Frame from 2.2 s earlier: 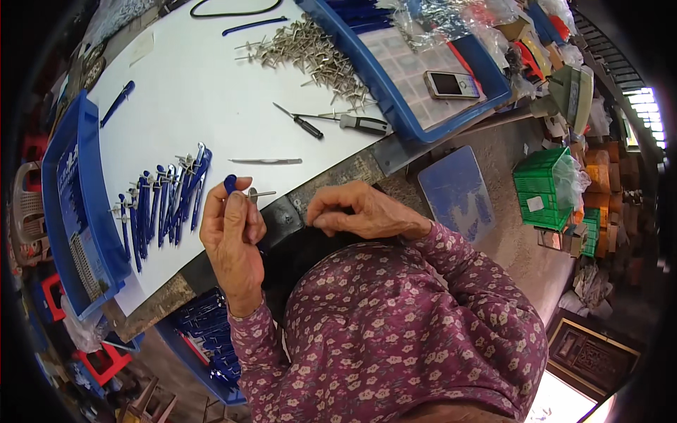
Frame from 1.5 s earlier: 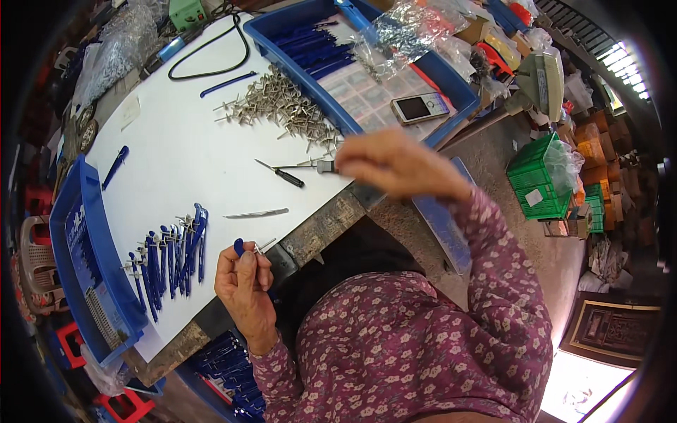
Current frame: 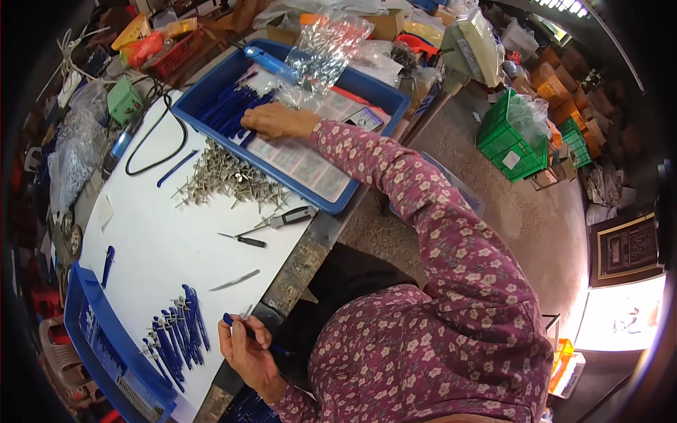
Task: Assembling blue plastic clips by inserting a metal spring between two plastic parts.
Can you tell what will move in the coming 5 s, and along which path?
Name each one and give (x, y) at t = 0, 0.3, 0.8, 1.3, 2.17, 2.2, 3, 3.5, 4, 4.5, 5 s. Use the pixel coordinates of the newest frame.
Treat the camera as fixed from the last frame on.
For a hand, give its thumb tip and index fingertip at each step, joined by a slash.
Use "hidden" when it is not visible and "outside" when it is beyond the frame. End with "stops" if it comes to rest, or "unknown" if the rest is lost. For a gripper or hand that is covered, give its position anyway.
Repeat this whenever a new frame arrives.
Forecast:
blue plastic clip half with metal pin: (252, 333) (253, 333) (259, 329) (252, 299) (256, 309) (257, 309) (258, 308) (255, 309) stops
clear plastic bag of small metal parts: (320, 55) (320, 55) (320, 55) (319, 55) (323, 54) (324, 53) (293, 37) (255, 33) (249, 34) (255, 32) (255, 32)
left hand: (234, 323)/(237, 318) (240, 322)/(242, 319) (248, 316)/(249, 306) (247, 286)/(251, 282) (241, 288)/(247, 282) (241, 287)/(247, 282) (241, 286)/(246, 280) (240, 288)/(245, 282) (236, 290)/(242, 282) stops
right hand: (257, 131)/(247, 125) (249, 119)/(245, 112) (255, 119)/(254, 115) (263, 30)/(261, 30) (339, 25)/(344, 31) (338, 22)/(343, 28) outside (262, 12)/(264, 17) (279, 30)/(268, 27) (322, 16)/(325, 11) (304, 27)/(318, 21)

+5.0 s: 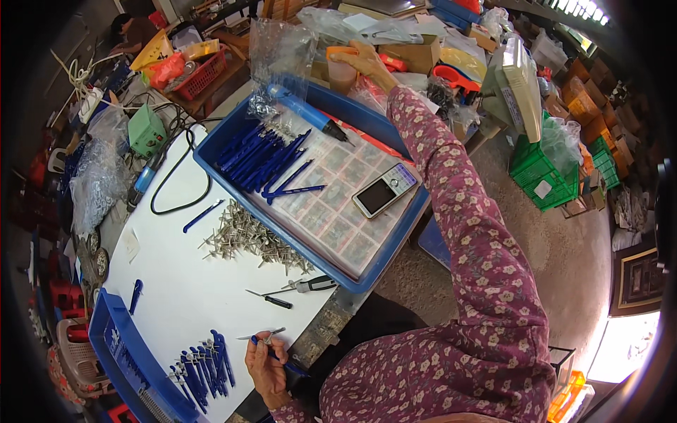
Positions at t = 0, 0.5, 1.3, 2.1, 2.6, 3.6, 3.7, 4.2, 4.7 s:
blue plastic clip half with metal pin: (275, 354) (274, 356) hidden (276, 357) (276, 355) (279, 368) (279, 370) (273, 368) (273, 370)
blue plastic clip half: (297, 190) (297, 190) (297, 190) (297, 190) (297, 190) (288, 189) (288, 191) (287, 285) (276, 345)
right hand: (330, 60)/(346, 51) (331, 61)/(348, 42) (345, 57)/(357, 45) (326, 88)/(324, 93) (326, 86)/(324, 88) (293, 188)/(289, 177) (292, 188)/(291, 178) (300, 243)/(286, 241) (275, 325)/(269, 330)

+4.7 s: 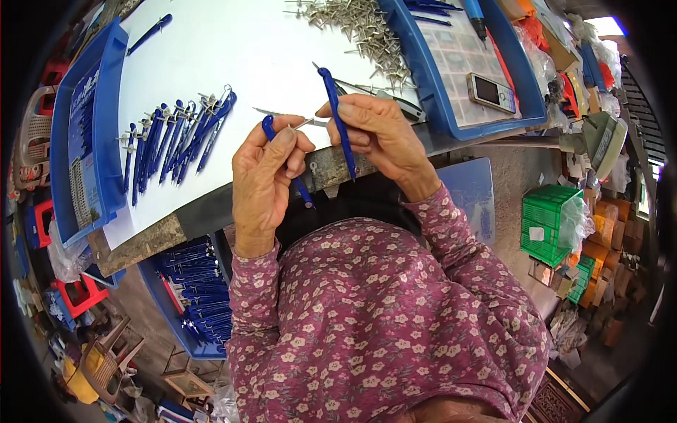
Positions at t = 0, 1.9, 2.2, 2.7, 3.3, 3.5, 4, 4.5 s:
blue plastic clip half with metal pin: (288, 164) (286, 167) (286, 167) (288, 172) (289, 170) (290, 152) (314, 129) (321, 124)
blue plastic clip half: (340, 122) (324, 134) (323, 133) (326, 134) (310, 116) (313, 103) (351, 87) (356, 85)
left hand: (285, 131)/(298, 119) (282, 130)/(297, 118) (280, 131)/(295, 118) (284, 137)/(299, 123) (291, 125)/(292, 125) (303, 111)/(299, 110) (349, 89)/(343, 91) (360, 91)/(354, 92)
right hand: (347, 104)/(323, 111) (325, 127)/(308, 113) (321, 130)/(307, 114) (324, 135)/(310, 117) (329, 124)/(311, 107) (338, 111)/(320, 89) (374, 100)/(371, 73) (379, 101)/(373, 75)

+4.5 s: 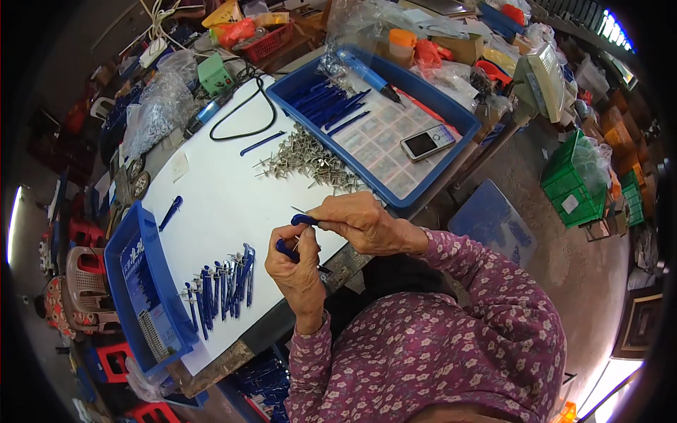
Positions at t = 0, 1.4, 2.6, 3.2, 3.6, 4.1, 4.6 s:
blue plastic clip half with metal pin: (296, 258) (294, 273) (303, 274) (306, 275) (307, 274) (295, 258) (304, 246)
blue plastic clip half: (310, 221) (307, 240) (321, 249) (329, 254) (337, 256) (338, 241) (297, 220)
left hand: (307, 229)/(306, 230) (297, 245)/(299, 247) (302, 244)/(305, 241) (303, 245)/(306, 245) (310, 245)/(310, 247) (316, 243)/(316, 246) (317, 238)/(314, 240)
right hand: (323, 227)/(308, 217) (328, 239)/(299, 233) (329, 243)/(310, 233) (330, 238)/(307, 221) (338, 235)/(309, 223) (341, 239)/(316, 231) (311, 231)/(330, 239)

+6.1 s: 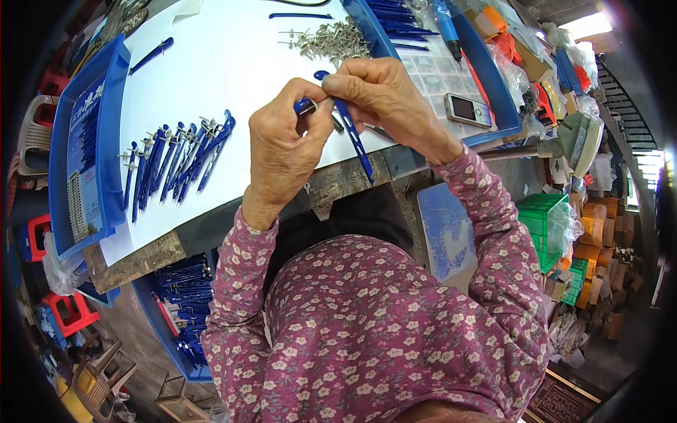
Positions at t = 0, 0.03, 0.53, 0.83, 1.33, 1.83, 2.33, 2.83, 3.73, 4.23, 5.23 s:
blue plastic clip half with metal pin: (304, 107) (301, 107) (273, 125) (279, 135) (274, 116) (276, 112) (254, 118) (238, 117) (258, 120) (235, 112) (256, 130)
blue plastic clip half: (349, 125) (348, 125) (325, 115) (324, 121) (342, 140) (309, 70) (287, 66) (284, 98) (301, 75) (288, 120) (295, 114)
left hand: (329, 105)/(325, 107) (328, 105)/(324, 107) (303, 96)/(303, 98) (302, 97)/(301, 100) (312, 107)/(313, 111) (313, 101)/(310, 108) (286, 92)/(286, 94) (272, 94)/(271, 93) (295, 100)/(291, 100) (268, 86)/(265, 86) (269, 101)/(262, 103)
right hand: (332, 83)/(332, 102) (331, 83)/(330, 100) (334, 103)/(312, 76) (331, 117)/(310, 77) (335, 123)/(331, 91) (312, 88)/(318, 109) (298, 83)/(269, 53) (283, 115)/(279, 113) (319, 44)/(279, 71) (323, 125)/(288, 158) (301, 142)/(308, 142)

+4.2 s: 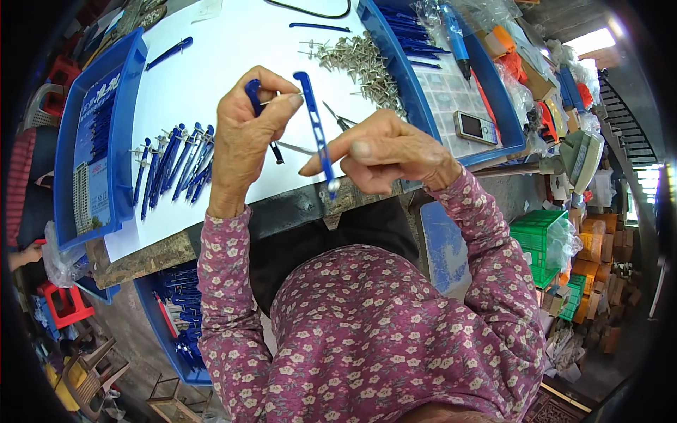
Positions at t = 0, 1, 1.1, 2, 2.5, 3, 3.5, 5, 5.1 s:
blue plastic clip half with metal pin: (263, 118) (282, 138) (285, 140) (298, 153) (311, 147) (312, 150) (299, 153) (313, 161) (314, 161)
blue plastic clip half: (318, 132) (318, 125) (319, 126) (332, 135) (348, 135) (346, 136) (341, 143) (343, 127) (341, 124)
left hand: (297, 96)/(294, 96) (297, 111)/(289, 112) (295, 111)/(288, 112) (290, 110)/(305, 107) (312, 132)/(323, 104) (317, 135)/(327, 107) (307, 118)/(319, 114) (310, 122)/(323, 124) (312, 121)/(325, 123)
right hand: (354, 141)/(313, 168) (323, 153)/(328, 153) (324, 155)/(333, 160) (334, 151)/(335, 167) (352, 143)/(343, 161) (350, 145)/(338, 159) (348, 156)/(334, 169) (347, 140)/(354, 133) (345, 142)/(357, 147)

